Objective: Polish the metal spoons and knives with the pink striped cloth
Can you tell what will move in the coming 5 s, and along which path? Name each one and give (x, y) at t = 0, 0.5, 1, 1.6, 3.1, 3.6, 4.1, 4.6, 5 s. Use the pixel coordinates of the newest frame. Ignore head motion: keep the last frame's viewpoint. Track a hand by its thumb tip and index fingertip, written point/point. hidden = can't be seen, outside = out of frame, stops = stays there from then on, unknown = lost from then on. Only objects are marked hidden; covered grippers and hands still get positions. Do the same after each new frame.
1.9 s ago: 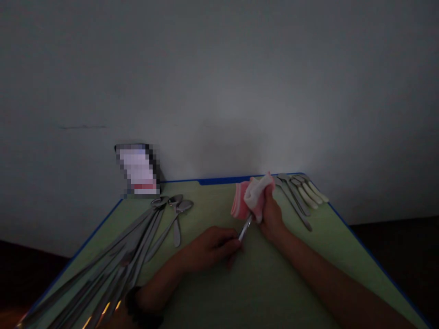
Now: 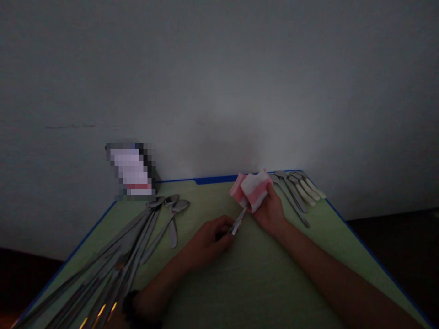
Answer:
pink and white striped cloth: (251, 191) (247, 195) (246, 194) (239, 197) (244, 191) (243, 198) (245, 196) (244, 203) (244, 201)
long-handled metal spoon: (239, 218) (235, 216) (235, 210) (232, 219) (238, 218) (239, 219) (241, 222) (241, 227) (237, 225)
left hand: (233, 238)/(238, 235) (233, 226)/(238, 221) (231, 222)/(235, 218) (233, 229)/(236, 222) (231, 233)/(234, 231) (235, 238)/(236, 234) (235, 244)/(236, 238) (242, 253)/(236, 234) (236, 242)/(229, 245)
right hand: (267, 183)/(256, 178) (259, 190)/(250, 184) (258, 187)/(252, 185) (247, 199)/(245, 194) (257, 184)/(249, 182) (250, 190)/(245, 191) (256, 183)/(246, 183) (248, 192)/(242, 192) (249, 188)/(243, 191)

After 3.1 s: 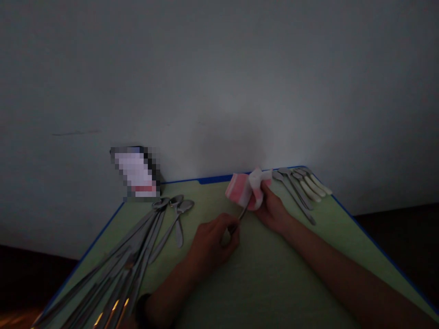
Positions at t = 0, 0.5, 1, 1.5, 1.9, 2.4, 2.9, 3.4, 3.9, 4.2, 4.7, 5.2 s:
pink and white striped cloth: (248, 189) (246, 196) (249, 194) (248, 201) (248, 199) (252, 199) (247, 197) (249, 198) (249, 198) (241, 207) (257, 186) (252, 186)
long-handled metal spoon: (241, 217) (243, 217) (245, 220) (245, 225) (242, 223) (247, 226) (244, 223) (245, 222) (246, 226) (244, 222) (249, 216) (244, 217)
left hand: (236, 232)/(238, 229) (239, 236)/(241, 233) (240, 242)/(240, 236) (247, 250)/(240, 232) (241, 240)/(234, 243) (243, 246)/(235, 253) (242, 237)/(238, 248) (243, 233)/(240, 248) (242, 256)/(251, 255) (240, 240)/(243, 256) (244, 244)/(248, 247) (242, 247)/(241, 250)
right hand: (260, 182)/(252, 180) (253, 188)/(248, 189) (259, 180)/(249, 180) (251, 190)/(246, 190) (252, 186)/(246, 189) (258, 182)/(250, 186) (262, 181)/(251, 185) (258, 182)/(249, 187) (258, 184)/(250, 193) (247, 196)/(243, 208) (263, 177)/(259, 180) (259, 172)/(250, 176)

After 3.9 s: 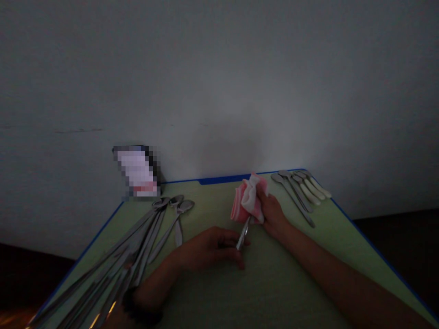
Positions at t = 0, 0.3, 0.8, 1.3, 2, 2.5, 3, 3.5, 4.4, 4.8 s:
pink and white striped cloth: (249, 199) (241, 208) (257, 188) (252, 188) (253, 181) (251, 183) (247, 187) (246, 196) (255, 190) (255, 189)
long-handled metal spoon: (246, 228) (244, 223) (249, 217) (244, 218) (244, 211) (237, 204) (241, 214) (242, 217) (243, 218) (250, 217)
left hand: (242, 257)/(251, 256) (239, 242)/(243, 257) (243, 245)/(247, 248) (242, 248)/(241, 251) (238, 228)/(232, 248) (231, 219)/(228, 238) (238, 227)/(233, 242) (242, 229)/(237, 242) (236, 231)/(232, 251) (244, 240)/(237, 254)
right hand: (258, 186)/(250, 195) (248, 197)/(243, 210) (264, 179)/(260, 181) (260, 174)/(250, 177) (259, 176)/(251, 173) (263, 174)/(256, 175) (254, 183)/(249, 186) (253, 189)/(247, 194) (262, 181)/(256, 186) (260, 185)/(256, 189)

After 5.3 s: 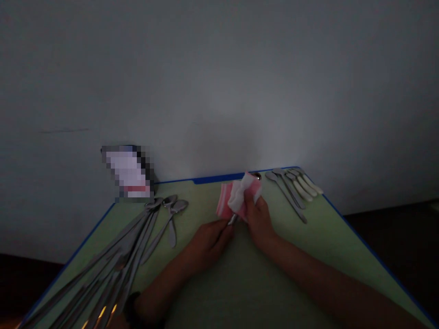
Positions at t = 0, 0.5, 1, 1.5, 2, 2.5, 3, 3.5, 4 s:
pink and white striped cloth: (239, 196) (250, 178) (243, 196) (240, 200) (226, 240) (247, 236) (269, 232) (273, 212) (272, 217)
long-handled metal spoon: (235, 216) (242, 209) (238, 214) (241, 192) (213, 227) (233, 252) (225, 225) (228, 236) (229, 239)
left hand: (233, 229)/(232, 239) (233, 233)/(225, 252) (233, 229)/(231, 242) (212, 205)/(217, 206) (213, 217)/(208, 240) (212, 235)/(207, 266) (195, 221)/(202, 253) (198, 226)/(202, 257) (201, 229)/(202, 259)
right hand: (248, 190)/(240, 194) (256, 173)/(254, 174) (252, 190)/(242, 200) (244, 192)/(241, 201) (230, 235)/(226, 234) unknown

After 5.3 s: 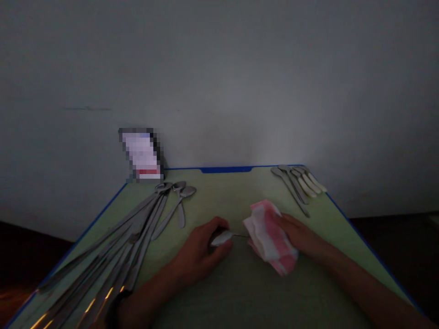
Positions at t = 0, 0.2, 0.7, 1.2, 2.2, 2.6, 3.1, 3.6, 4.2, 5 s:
pink and white striped cloth: (270, 236) (263, 221) (268, 219) (255, 226) (258, 239) (250, 241) (253, 249) (277, 229) (259, 247) (264, 246)
long-handled metal spoon: (241, 236) (238, 218) (243, 231) (227, 226) (240, 229) (233, 223) (232, 221) (249, 214) (242, 222) (239, 224)
left hand: (230, 239)/(229, 234) (222, 215)/(221, 229) (225, 223)/(221, 239) (229, 224)/(225, 238) (233, 233)/(232, 230) (232, 231)/(232, 241) (230, 229)/(227, 242) (224, 217)/(227, 222) (235, 234)/(238, 223) (225, 220)/(225, 236)
right hand: (269, 216)/(263, 225) (261, 202)/(257, 213) (265, 199)/(263, 205) (258, 205)/(251, 214) (251, 230)/(250, 231) (242, 225)/(242, 234) (241, 229)/(245, 235) (266, 216)/(262, 219) (245, 228)/(250, 233) (249, 230)/(251, 231)

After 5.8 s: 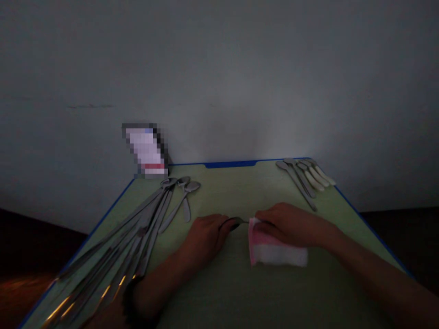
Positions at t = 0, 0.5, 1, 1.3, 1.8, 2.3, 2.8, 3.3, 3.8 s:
pink and white striped cloth: (276, 246) (291, 234) (279, 221) (260, 244) (280, 224) (279, 218) (280, 203) (286, 202) (282, 201)
long-handled metal spoon: (248, 222) (257, 214) (253, 209) (258, 217) (251, 213) (238, 189) (284, 199) (308, 172) (307, 170)
left hand: (234, 222)/(234, 229) (231, 214)/(234, 224) (224, 209)/(233, 227) (243, 229)/(238, 242) (231, 211)/(227, 235) (217, 201)/(226, 217) (267, 204)/(260, 188) (284, 196)/(290, 190) (279, 189)/(287, 190)
right hand: (258, 227)/(263, 232) (269, 217)/(277, 223) (267, 214)/(265, 210) (245, 234)/(251, 231) (267, 214)/(262, 211) (273, 207)/(267, 184) (302, 203)/(293, 202) (322, 181)/(317, 175) (316, 177)/(313, 172)

